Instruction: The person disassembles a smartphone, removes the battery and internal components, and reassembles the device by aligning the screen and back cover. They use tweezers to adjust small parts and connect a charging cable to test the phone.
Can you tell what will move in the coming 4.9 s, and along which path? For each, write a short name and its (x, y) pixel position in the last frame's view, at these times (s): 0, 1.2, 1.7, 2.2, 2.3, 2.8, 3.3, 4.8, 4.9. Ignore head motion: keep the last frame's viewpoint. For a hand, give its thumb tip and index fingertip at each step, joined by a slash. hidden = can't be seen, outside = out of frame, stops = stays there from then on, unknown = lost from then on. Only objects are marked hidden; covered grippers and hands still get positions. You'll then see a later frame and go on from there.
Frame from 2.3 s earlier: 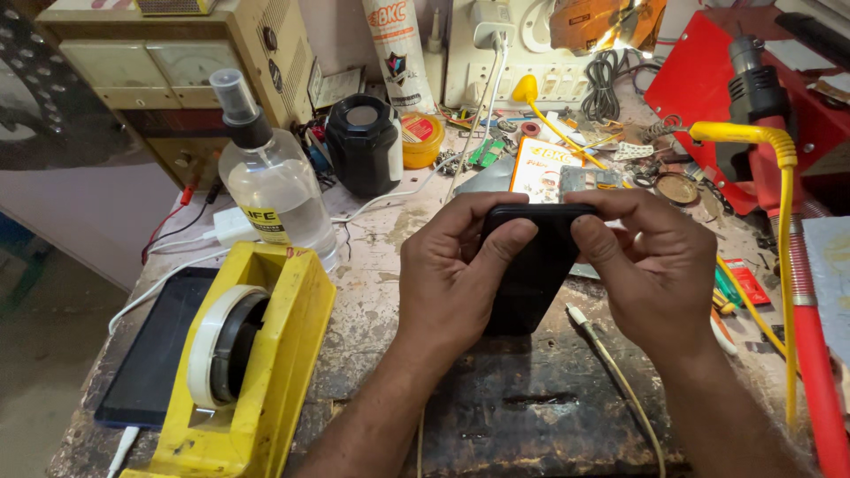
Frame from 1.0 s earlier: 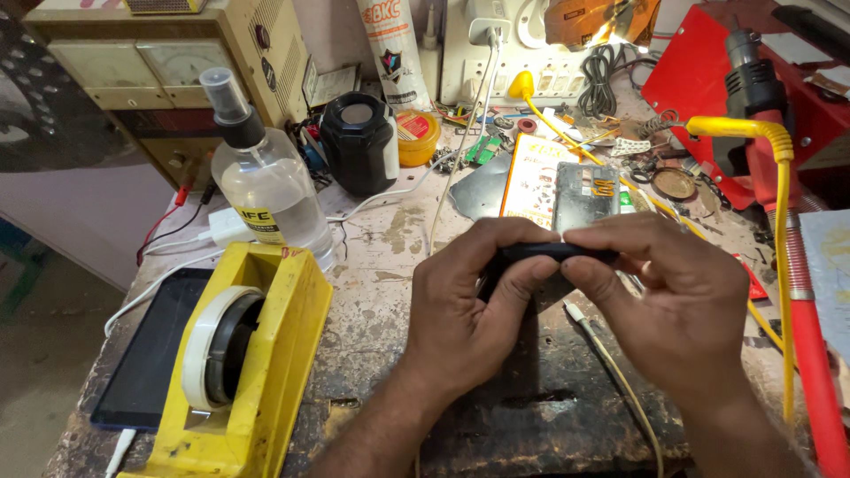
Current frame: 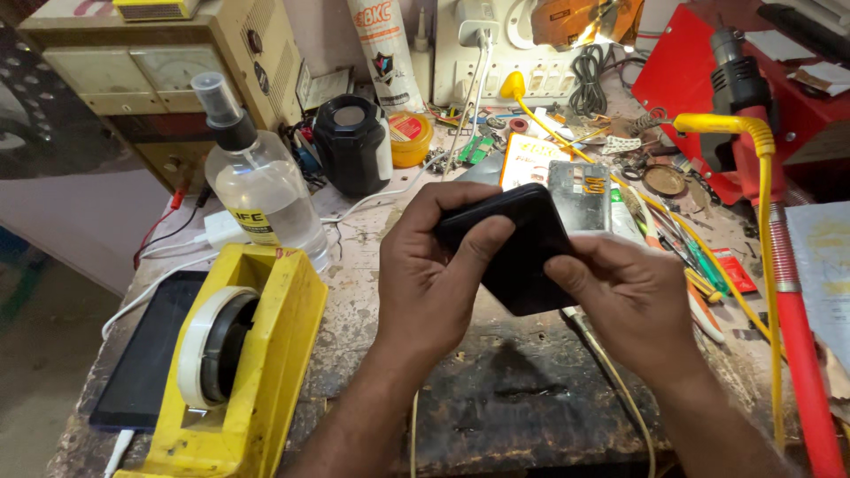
black smartphone without back cover: (515, 247) (497, 283) (517, 287) (532, 288) (532, 286) (531, 280) (544, 281) (580, 253) (573, 249)
left hand: (508, 219)/(496, 194) (484, 288)/(487, 271) (485, 294)/(487, 272) (508, 296)/(510, 272) (504, 293)/(504, 269) (519, 280)/(517, 267) (526, 275)/(516, 265) (538, 271)/(552, 239) (547, 275)/(556, 234)
right hand: (550, 266)/(543, 242) (514, 284)/(511, 263) (547, 289)/(539, 260) (553, 297)/(555, 262) (557, 293)/(556, 264) (542, 280)/(540, 262) (600, 287)/(591, 257) (606, 275)/(610, 237) (593, 271)/(597, 232)

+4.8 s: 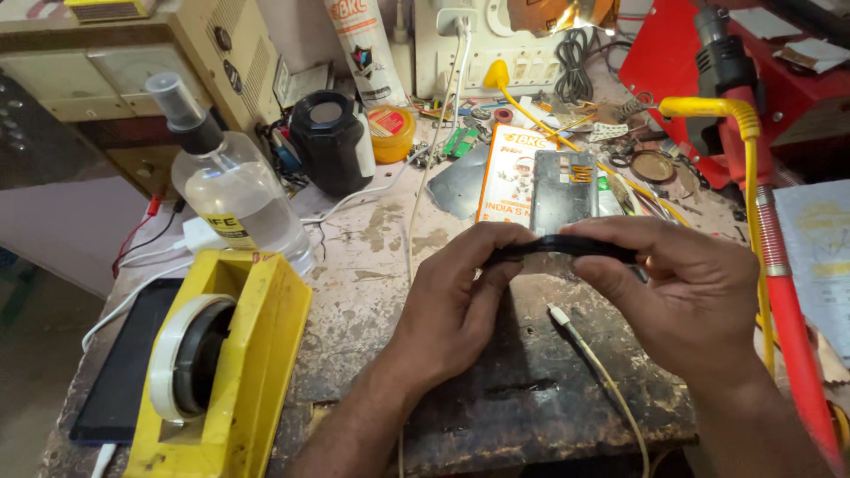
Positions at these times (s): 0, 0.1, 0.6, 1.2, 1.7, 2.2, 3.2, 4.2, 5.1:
black smartphone without back cover: (558, 247) (549, 243) (528, 265) (526, 275) (529, 273) (535, 254) (518, 279) (530, 279) (544, 267)
left hand: (515, 267)/(528, 234) (522, 271)/(530, 228) (504, 273)/(519, 250) (498, 282)/(510, 255) (510, 292)/(515, 253) (500, 267)/(501, 233) (467, 279)/(466, 261) (492, 285)/(488, 269) (529, 245)/(527, 246)
right hand: (585, 268)/(588, 229) (570, 264)/(573, 224) (567, 291)/(567, 242) (554, 292)/(558, 252) (554, 290)/(561, 254) (551, 279)/(562, 237) (537, 291)/(538, 249) (562, 291)/(563, 252) (563, 266)/(565, 243)

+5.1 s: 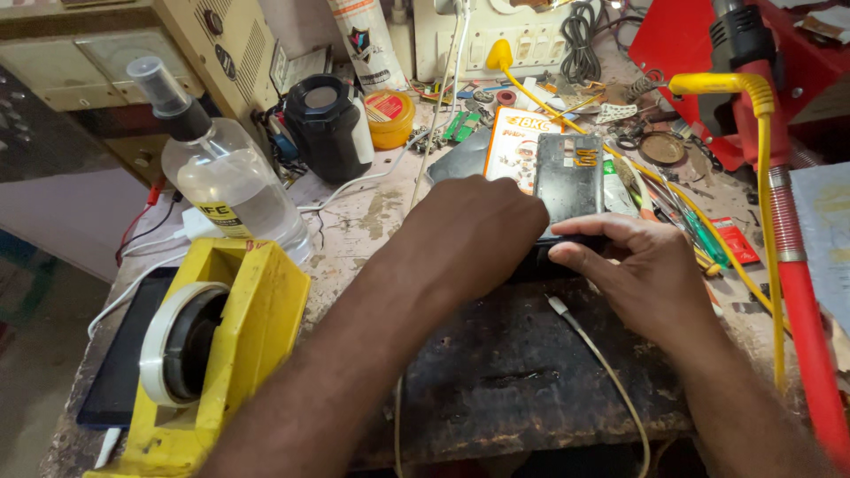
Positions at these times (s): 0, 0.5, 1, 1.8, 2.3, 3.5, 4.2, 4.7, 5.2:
black smartphone without back cover: (538, 255) (542, 269) (531, 251) (529, 246) (524, 249) (518, 249) stops
dark metal tweezers: hidden hidden (663, 205) (642, 192) (696, 231) (620, 264) (618, 292) (596, 310) (603, 307)
left hand: (521, 233)/(520, 234) (537, 233)/(535, 227) (517, 265)/(498, 238) (523, 262)/(510, 244) (499, 243)/(501, 243) (498, 237)/(500, 240) (503, 241)/(505, 237) stops
right hand: (558, 254)/(560, 230) (561, 249)/(563, 233) (681, 198)/(682, 186) (654, 192)/(641, 154) (677, 241)/(678, 229) (555, 256)/(562, 230) (549, 264)/(558, 243) (544, 274)/(538, 262) (540, 271)/(546, 258)

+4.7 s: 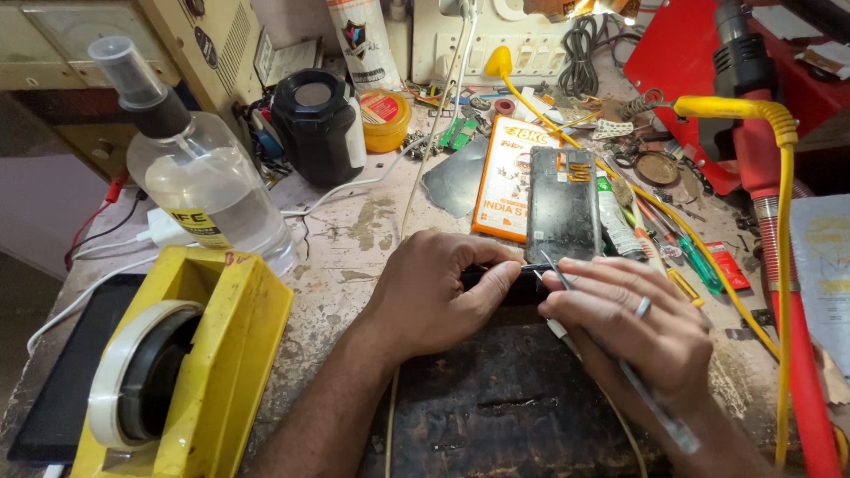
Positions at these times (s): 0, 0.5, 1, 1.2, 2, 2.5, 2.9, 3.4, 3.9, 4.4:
black smartphone without back cover: (529, 281) (528, 287) (525, 287) (526, 288) (538, 285) (548, 282) (549, 276) (557, 282) (551, 286) (539, 282)
dark metal tweezers: (618, 356) (626, 353) (610, 357) (598, 371) (627, 352) (673, 315) (693, 328) (651, 229) stops
left hand: (513, 271)/(512, 267) (510, 276)/(509, 268) (511, 271)/(513, 266) (516, 276)/(516, 271) (528, 286)/(529, 268) (529, 283)/(528, 268) (532, 283)/(527, 268) (533, 293)/(532, 276) (535, 298)/(536, 276) (513, 293)/(503, 261)
right hand: (557, 309)/(554, 298) (554, 307)/(563, 294) (552, 309)/(553, 299) (552, 315)/(546, 303) (558, 307)/(569, 292) (588, 296)/(596, 273) (599, 282)/(628, 263) (662, 264)/(672, 236) (570, 300)/(569, 271) (587, 282)/(582, 253)

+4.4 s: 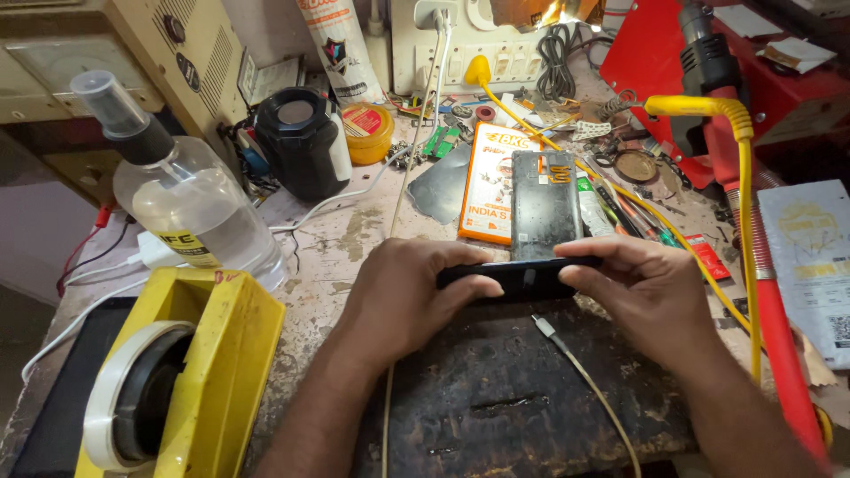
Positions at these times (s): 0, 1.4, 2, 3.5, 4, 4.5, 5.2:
black smartphone without back cover: (521, 279) (505, 285) (487, 291) (553, 273) (536, 243) (533, 250) (529, 289)
left hand: (493, 291)/(483, 261) (491, 294)/(474, 259) (470, 286)/(462, 270) (474, 288)/(493, 249) (496, 277)/(514, 247) (444, 262)/(451, 234) (461, 238)/(481, 253)
right hand: (568, 276)/(562, 247) (539, 287)/(535, 259) (512, 290)/(505, 263) (598, 289)/(609, 262) (675, 271)/(610, 203) (609, 267)/(627, 177) (571, 285)/(570, 252)

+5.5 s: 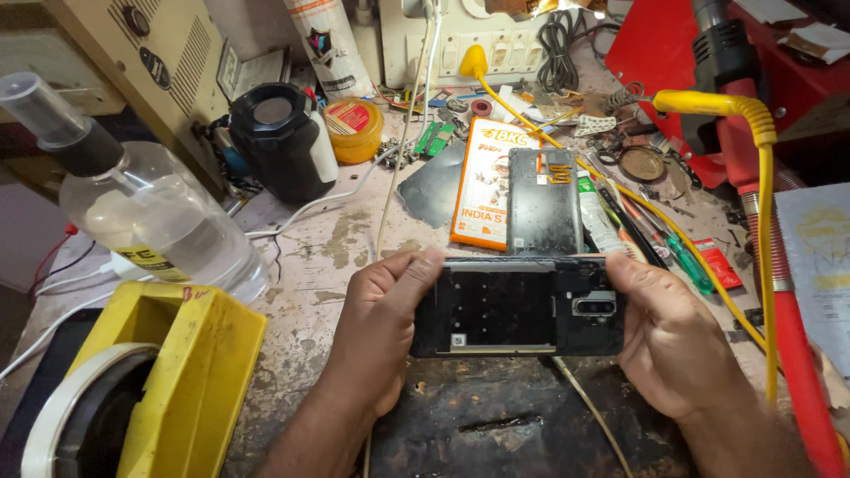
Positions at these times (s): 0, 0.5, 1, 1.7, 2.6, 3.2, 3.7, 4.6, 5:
black smartphone without back cover: (515, 307) (514, 316) (528, 357) (457, 319) (479, 337) (482, 316) (471, 312) (469, 309) (511, 321)
white charging cable: (592, 408) (592, 408) (592, 408) (644, 376) outside stops
left hand: (434, 252)/(463, 271) (430, 255)/(461, 278) (494, 332)/(508, 338) (444, 323)/(387, 255) (454, 371)/(424, 295) (448, 350)/(405, 274) (431, 341)/(365, 260) (491, 390)/(478, 337) (527, 308)/(481, 272)
right hand: (625, 258)/(588, 252) (622, 259)/(591, 267) (603, 264)/(567, 286) (625, 357)/(625, 340) (509, 407)/(504, 313) (542, 391)/(576, 291) (550, 373)/(570, 295) (536, 368)/(535, 350) (629, 266)/(638, 245)

